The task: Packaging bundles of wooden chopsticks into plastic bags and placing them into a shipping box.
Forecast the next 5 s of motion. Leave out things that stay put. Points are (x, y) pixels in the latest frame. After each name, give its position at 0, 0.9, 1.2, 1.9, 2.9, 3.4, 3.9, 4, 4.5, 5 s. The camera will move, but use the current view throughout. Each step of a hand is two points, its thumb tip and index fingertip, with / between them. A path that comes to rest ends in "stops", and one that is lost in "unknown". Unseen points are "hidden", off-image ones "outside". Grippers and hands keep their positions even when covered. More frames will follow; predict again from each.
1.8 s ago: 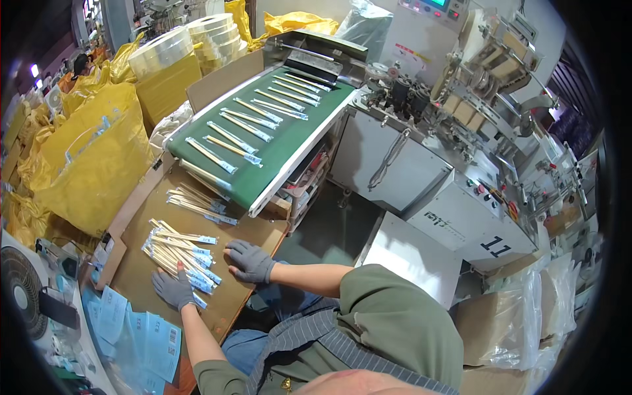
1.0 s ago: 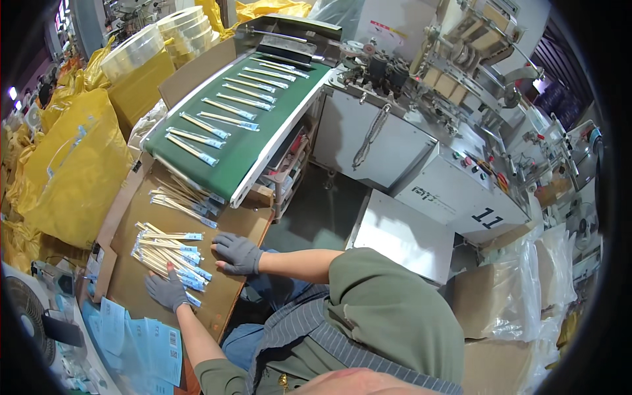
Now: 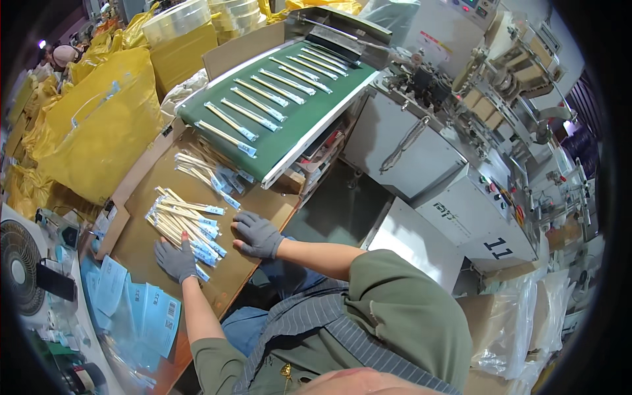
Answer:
bundle of wrapped wooden chopsticks: (186, 226) (186, 226) (186, 226) (185, 223) (151, 211) (240, 299) (254, 315) (252, 316) (270, 304) (256, 316)
light blue printed plastic bag: (155, 316) (155, 316) (155, 316) (155, 316) (155, 316) (155, 316) (162, 308) (174, 294) (181, 316) (222, 321)
right hand: (237, 243)/(235, 226) (241, 240)/(234, 221) (274, 92)/(288, 70) (206, 182)/(201, 155) (159, 237)/(145, 213) (191, 280)/(181, 274) (203, 294)/(206, 297) (202, 299)/(195, 304) (215, 289)/(221, 292) (282, 320)/(279, 318)

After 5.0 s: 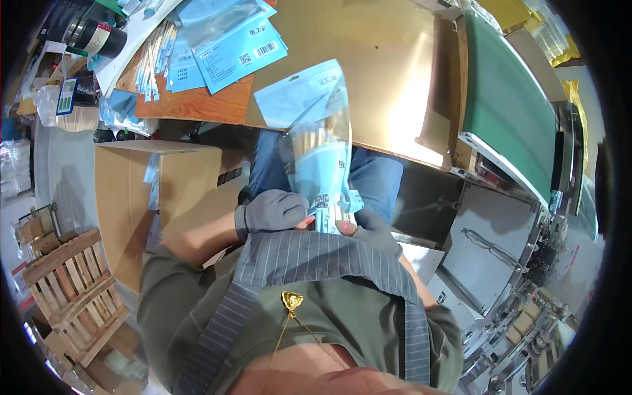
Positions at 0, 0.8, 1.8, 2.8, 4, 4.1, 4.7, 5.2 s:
bundle of wrapped wooden chopsticks: (324, 173) (333, 83) (161, 181) hidden hidden hidden hidden hidden
light blue printed plastic bag: (314, 143) (333, 82) (150, 178) hidden hidden hidden hidden hidden
bundle of wrapped wooden chopsticks: hidden hidden hidden (487, 87) (487, 87) (487, 87) (487, 87) (434, 74)
left hand: (308, 209)/(299, 206) (289, 92)/(322, 106) (133, 186)/(133, 181) (331, 50)/(319, 29) (334, 52)/(320, 30) (333, 52)/(320, 30) (335, 53)/(322, 32) (342, 58)/(328, 36)
right hand: (344, 209)/(336, 200) (391, 32)/(370, 32) (344, 100)/(347, 78) (328, 113)/(345, 92) (330, 114)/(347, 94) (329, 114)/(346, 94) (333, 116)/(350, 95) (396, 56)/(435, 53)

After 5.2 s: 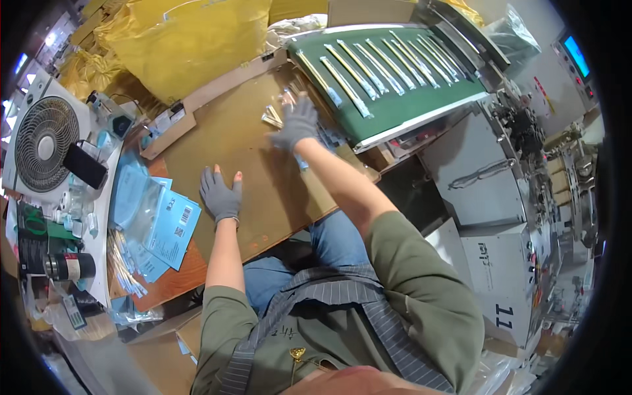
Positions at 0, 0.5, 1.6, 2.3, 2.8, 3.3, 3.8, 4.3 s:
bundle of wrapped wooden chopsticks: (298, 126) (240, 160) stops
right hand: (267, 138)/(290, 104) (258, 139)/(264, 132) (289, 207)/(295, 182) stops

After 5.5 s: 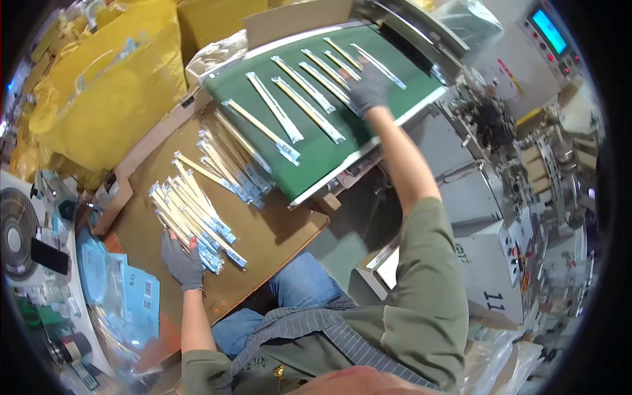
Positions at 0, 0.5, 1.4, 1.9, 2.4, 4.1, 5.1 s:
bundle of wrapped wooden chopsticks: (193, 217) (192, 218) (153, 228) (240, 326) (250, 332) (242, 321) (200, 359)
light blue printed plastic bag: (135, 300) (135, 300) (135, 300) (135, 300) (135, 296) (207, 337) (193, 366)
left hand: (190, 240)/(168, 230) (192, 235)/(169, 228) (172, 268)/(127, 227) (216, 323)/(221, 296) (156, 314)/(152, 313) (261, 358)/(253, 357) (189, 325)/(194, 308)
right hand: (342, 71)/(360, 59) (215, 167)/(222, 127) (156, 273)/(133, 211) (191, 315)/(177, 303) (204, 310)/(214, 309) (277, 308)/(276, 305) outside

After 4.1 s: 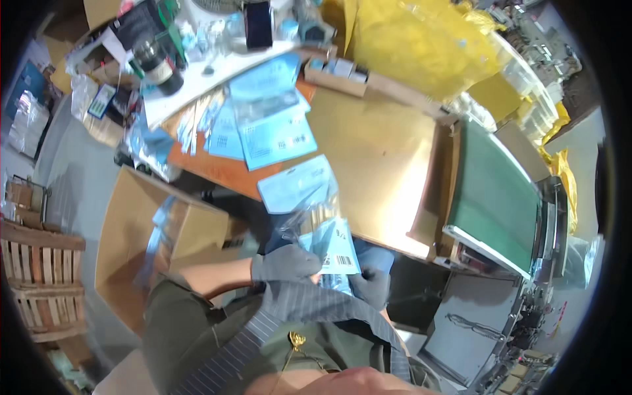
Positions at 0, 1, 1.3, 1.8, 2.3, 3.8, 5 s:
bundle of wrapped wooden chopsticks: (324, 242) (327, 223) (149, 215) (167, 228) hidden hidden hidden
light blue printed plastic bag: (312, 217) (322, 220) (141, 236) (157, 222) hidden hidden hidden
bundle of wrapped wooden chopsticks: hidden hidden hidden hidden (510, 213) (510, 213) (412, 166)
left hand: (318, 276)/(312, 268) (361, 199)/(374, 197) (130, 216)/(150, 201) (160, 207)/(160, 207) (358, 166)/(357, 147) (353, 152)/(344, 130) (360, 158)/(351, 137)
right hand: (356, 266)/(355, 264) (307, 241)/(300, 238) (333, 209)/(340, 159) (380, 202)/(385, 180) (345, 216)/(359, 201) (343, 213)/(358, 199) (413, 161)/(433, 168)

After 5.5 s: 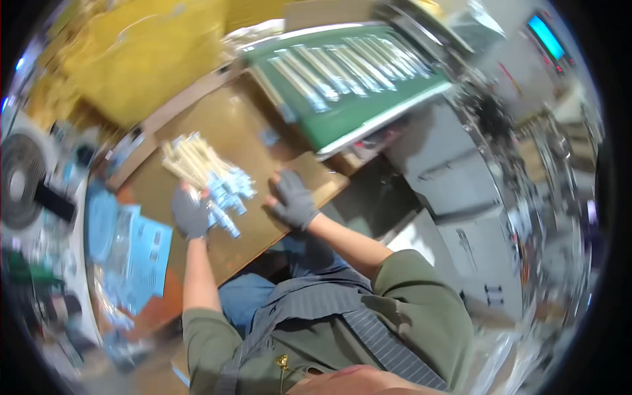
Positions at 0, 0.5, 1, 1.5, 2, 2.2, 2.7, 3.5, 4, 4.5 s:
right hand: (267, 198)/(272, 174) (267, 208)/(274, 185) stops

